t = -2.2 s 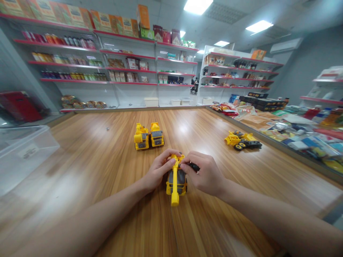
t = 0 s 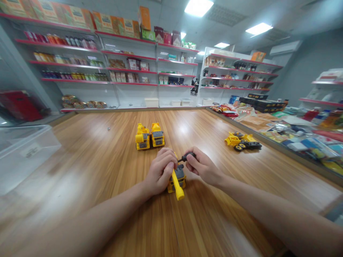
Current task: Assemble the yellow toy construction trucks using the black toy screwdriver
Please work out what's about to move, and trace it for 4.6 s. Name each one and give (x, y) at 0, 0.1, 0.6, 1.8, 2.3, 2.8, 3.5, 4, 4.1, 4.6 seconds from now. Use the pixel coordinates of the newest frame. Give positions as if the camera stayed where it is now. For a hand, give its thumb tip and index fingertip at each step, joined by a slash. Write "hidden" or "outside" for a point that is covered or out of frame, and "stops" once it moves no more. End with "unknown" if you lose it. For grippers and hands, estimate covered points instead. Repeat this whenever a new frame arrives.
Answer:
yellow toy crane truck: (177, 179) (176, 179) (176, 179) (175, 178) (178, 175) (181, 172) (181, 155) (178, 140) (176, 136) (169, 134)
black toy screwdriver: (188, 156) (184, 159) (188, 158) (184, 164) (190, 157) (194, 171) (194, 160) (188, 147) (185, 142) (177, 138)
left hand: (174, 164)/(176, 172) (174, 164)/(176, 172) (173, 164)/(175, 171) (172, 164)/(176, 161) unknown
right hand: (187, 156)/(186, 160) (188, 155)/(187, 162) (186, 159)/(184, 156) (185, 161)/(188, 173) (188, 161)/(185, 159) (183, 176)/(178, 165) (190, 161)/(182, 145) (185, 148)/(182, 133) (182, 143)/(179, 130) (175, 140)/(172, 127)

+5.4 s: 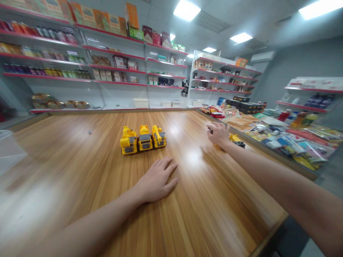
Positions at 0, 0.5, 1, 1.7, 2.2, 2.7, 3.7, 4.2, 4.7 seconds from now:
black toy screwdriver: (211, 131) (216, 135) (222, 140) (174, 163) (192, 151) (194, 152) (188, 159) (193, 154) (194, 167)
black toy truck chassis: (240, 144) hidden hidden (197, 171) (193, 177) stops
yellow toy loader bucket: hidden hidden hidden hidden (187, 160) (188, 162) (160, 160) (149, 156) (145, 157)
bunch of yellow toy truck parts: (233, 140) (223, 144) (214, 148) (165, 169) (174, 166) (168, 168) stops
left hand: (176, 181)/(179, 166) (178, 180)/(180, 164) (179, 179)/(179, 162) (162, 159)/(166, 159) (165, 162)/(167, 160) (160, 158)/(163, 156) (162, 159)/(161, 159) (151, 151)/(152, 155) unknown

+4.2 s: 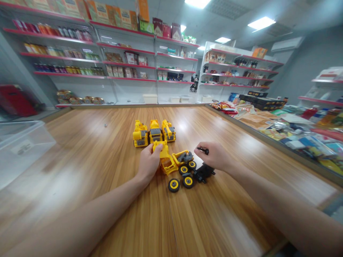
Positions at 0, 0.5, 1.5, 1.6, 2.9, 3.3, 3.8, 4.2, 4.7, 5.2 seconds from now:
black toy screwdriver: (204, 150) (205, 163) (200, 159) (199, 160) (190, 177) (185, 185) (188, 188) (190, 184) (199, 165) (201, 160)
black toy truck chassis: (204, 173) (201, 171) (186, 164) (183, 165) (166, 173) (166, 169) (166, 169) (167, 170) (174, 176) (181, 171)
yellow toy loader bucket: (160, 149) (157, 150) (146, 153) stops
black and yellow toy wheel: (174, 185) (174, 185) (174, 185) (174, 185) (174, 185) (173, 186) (178, 189) (179, 185) (182, 160) (186, 155)
right hand: (196, 152)/(197, 156) (202, 182)/(200, 171) (187, 159)/(191, 163) (186, 161)/(190, 164) (186, 185)/(180, 175) (180, 193)/(177, 186) (180, 199)/(178, 187) (182, 195)/(179, 185) (186, 168)/(184, 161) (188, 162)/(188, 155)

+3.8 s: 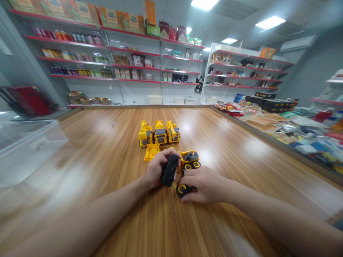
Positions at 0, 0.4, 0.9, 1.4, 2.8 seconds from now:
black toy screwdriver: (192, 189) (194, 185) (204, 166) (206, 162) (197, 168)
black toy truck chassis: (170, 170) (171, 171) (178, 176) (185, 172) (176, 177)
black and yellow toy wheel: (182, 190) (183, 185) (187, 161) (191, 156) (184, 166)
left hand: (169, 162)/(180, 159) (171, 163)/(179, 159) (177, 168)/(187, 160) (180, 166)/(188, 154) (183, 167)/(187, 161)
right hand: (184, 200)/(181, 188) (186, 197)/(182, 186) (191, 169)/(188, 162) (192, 163)/(192, 156) (192, 169)/(197, 175)

